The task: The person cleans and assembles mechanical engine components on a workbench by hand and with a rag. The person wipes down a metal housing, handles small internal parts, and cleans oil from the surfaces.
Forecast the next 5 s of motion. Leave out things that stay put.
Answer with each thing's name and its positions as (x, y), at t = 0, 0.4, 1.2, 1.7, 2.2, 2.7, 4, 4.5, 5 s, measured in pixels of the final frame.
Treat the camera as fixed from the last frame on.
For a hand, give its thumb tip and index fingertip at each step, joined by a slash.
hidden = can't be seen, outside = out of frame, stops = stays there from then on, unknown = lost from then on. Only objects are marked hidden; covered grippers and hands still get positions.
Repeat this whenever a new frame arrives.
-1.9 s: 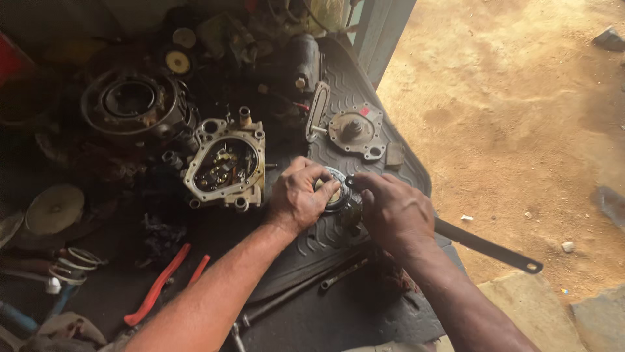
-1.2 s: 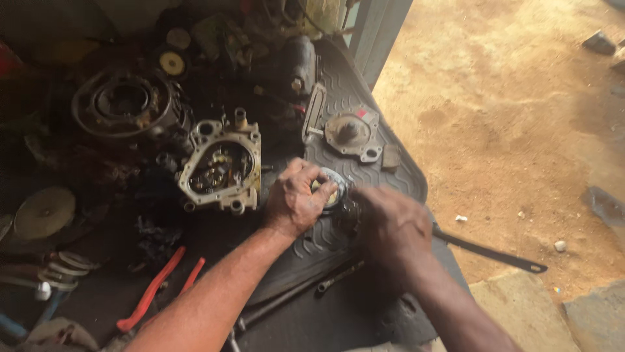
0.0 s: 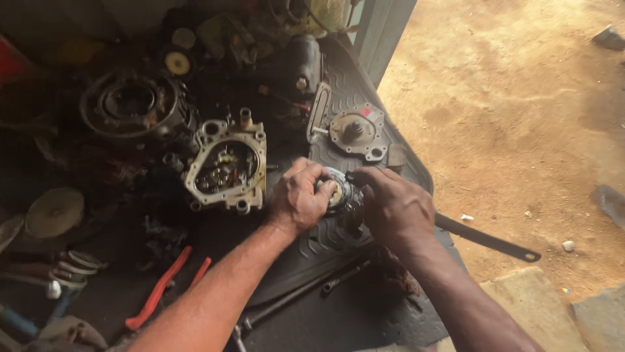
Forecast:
hacksaw blade: (444, 223) (444, 240) (438, 218) (436, 207) (440, 209) (443, 224) (461, 242) (502, 244) (352, 167)
left hand: (332, 185)/(328, 179) (333, 183)/(323, 179) (333, 185)/(321, 169) (337, 187)/(323, 163) (337, 187)/(322, 159) (335, 188)/(324, 161) (338, 186)/(323, 162) (314, 192)/(298, 156) (320, 260)/(309, 217)
right hand: (366, 189)/(356, 176) (364, 196)/(354, 186) (361, 182)/(347, 171) (357, 174)/(343, 164) (366, 177)/(346, 166) (369, 197)/(352, 185) (379, 195)/(365, 190) (419, 188)/(387, 168) (347, 168)/(333, 132)

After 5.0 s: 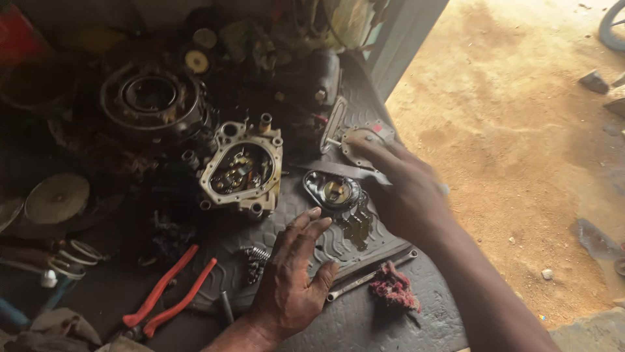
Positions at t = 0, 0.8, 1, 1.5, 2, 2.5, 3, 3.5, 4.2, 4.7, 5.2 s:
small red rag: (394, 287) (380, 220) (355, 220) (324, 230) (396, 258) (423, 234) (445, 215) (427, 233) (407, 252) (405, 254) (403, 256)
left hand: (332, 264)/(325, 221) (284, 211)/(357, 220) (278, 220)/(370, 230) (315, 201)/(382, 212) (292, 197)/(339, 192) (340, 256)/(349, 236) (341, 284)/(334, 253) (334, 287)/(324, 260) (337, 254)/(328, 237) (323, 255)/(324, 244) (335, 263)/(328, 251)
right hand: (365, 178)/(355, 143) (387, 257)/(378, 233) (366, 251)/(353, 224) (339, 268)/(329, 243) (393, 291)/(392, 261) (476, 213)/(468, 209) (460, 228)/(457, 214) (424, 246)/(426, 233) (410, 268)/(404, 259) (394, 251)/(390, 244) unknown

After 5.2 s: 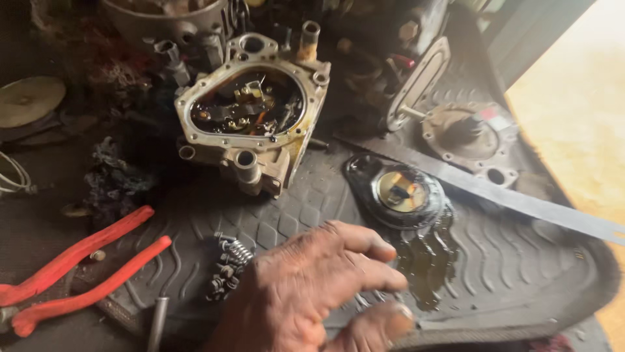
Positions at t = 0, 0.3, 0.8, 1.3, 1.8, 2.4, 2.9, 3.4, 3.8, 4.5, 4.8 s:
small red rag: outside outside outside outside outside outside outside outside outside outside (583, 341)
left hand: (397, 321)/(384, 288) (394, 342)/(383, 314) (388, 323)/(379, 306) (400, 339)/(393, 320) (400, 337)/(385, 324) (389, 337)/(380, 322) (385, 286)/(373, 280) (385, 271)/(370, 263) (379, 261)/(369, 254) (385, 304)/(374, 296) (375, 290)/(367, 286)

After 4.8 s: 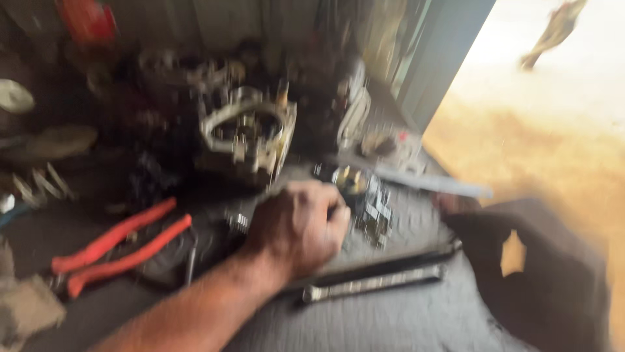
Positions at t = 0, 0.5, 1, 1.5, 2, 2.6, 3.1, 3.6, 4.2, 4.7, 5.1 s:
black oval cover with brass center: (347, 181) (339, 184) (339, 205) (342, 213) (339, 209) (338, 203) (340, 193) (341, 199) (322, 175) (327, 186) (322, 180)
small red rag: (447, 204) (413, 174) (387, 151) (326, 167) (367, 171) (364, 175) (344, 175) (360, 162) (326, 189) (325, 193) (324, 196)
left hand: (341, 209)/(337, 215) (326, 199)/(314, 172) (328, 193)/(323, 165) (329, 194)/(326, 183) (327, 193)/(323, 182) (323, 187)/(320, 176) (321, 184)/(320, 175) (327, 189)/(325, 175) (313, 178)/(315, 166) (304, 182)/(310, 168) (321, 183)/(312, 159)
right hand: (454, 221)/(453, 213) (367, 181)/(365, 176) (382, 167)/(384, 169) (353, 178)/(338, 170) (375, 177)/(357, 175) (375, 181)/(365, 182) (359, 192)/(352, 175) (367, 164)/(365, 161) (328, 213)/(321, 200) (348, 218)/(330, 216) (339, 216)/(331, 199)

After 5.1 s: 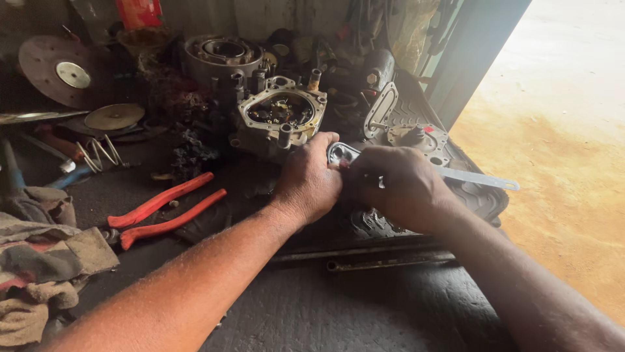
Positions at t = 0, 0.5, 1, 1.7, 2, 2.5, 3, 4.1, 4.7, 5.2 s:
hacksaw blade: (444, 172) (444, 172) (444, 172) (444, 172) (444, 172) (444, 172) (444, 172) (444, 172) (499, 183) (455, 160)
black oval cover with brass center: (342, 157) (358, 179) (353, 180) (347, 179) (347, 181) (346, 176) (347, 167) (357, 182) (355, 181) (353, 179)
small red rag: (346, 168) (390, 142) (381, 158) (372, 175) (381, 161) (367, 168) hidden (356, 140) stops
left hand: (342, 159)/(334, 137) (337, 167)/(335, 139) (330, 171)/(333, 152) (330, 166)/(329, 147) (320, 162)/(325, 152) (327, 161)/(332, 147) (347, 181)/(345, 166) (353, 185)/(343, 169) (349, 182)/(347, 166) (347, 183)/(347, 167)
right hand: (359, 187)/(352, 172) (396, 148)/(394, 144) (374, 189)/(380, 184) (378, 182)/(383, 178) (387, 169)/(392, 162) (372, 173)/(368, 157) (374, 180)/(366, 179) (391, 132)/(394, 108) (403, 162)/(398, 144) (489, 79)/(481, 77)

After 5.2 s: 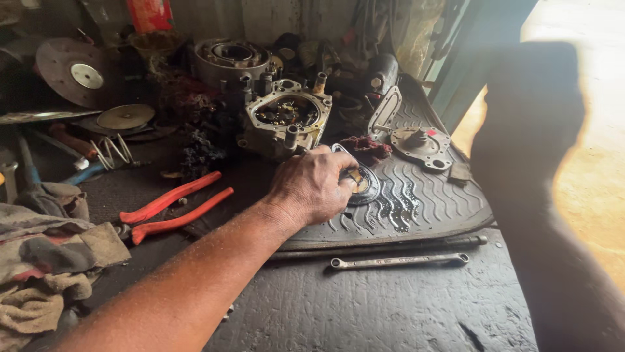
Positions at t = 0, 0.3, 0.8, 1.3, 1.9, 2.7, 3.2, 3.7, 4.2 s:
hacksaw blade: (455, 158) (418, 138) (504, 77) (453, 90) (443, 97) (449, 90) (459, 99) (480, 91) (443, 103)
black oval cover with brass center: (358, 181) (359, 181) (358, 179) (354, 175) (352, 175) (352, 177) (355, 174) (355, 174) (351, 167)
right hand: (495, 81)/(486, 79) (446, 99)/(445, 102) (388, 145)/(387, 139) (375, 158)/(376, 151) (377, 153)/(380, 152) (384, 158)/(378, 157) (390, 149)/(384, 149) (403, 148)/(396, 145) (386, 151)/(383, 150)

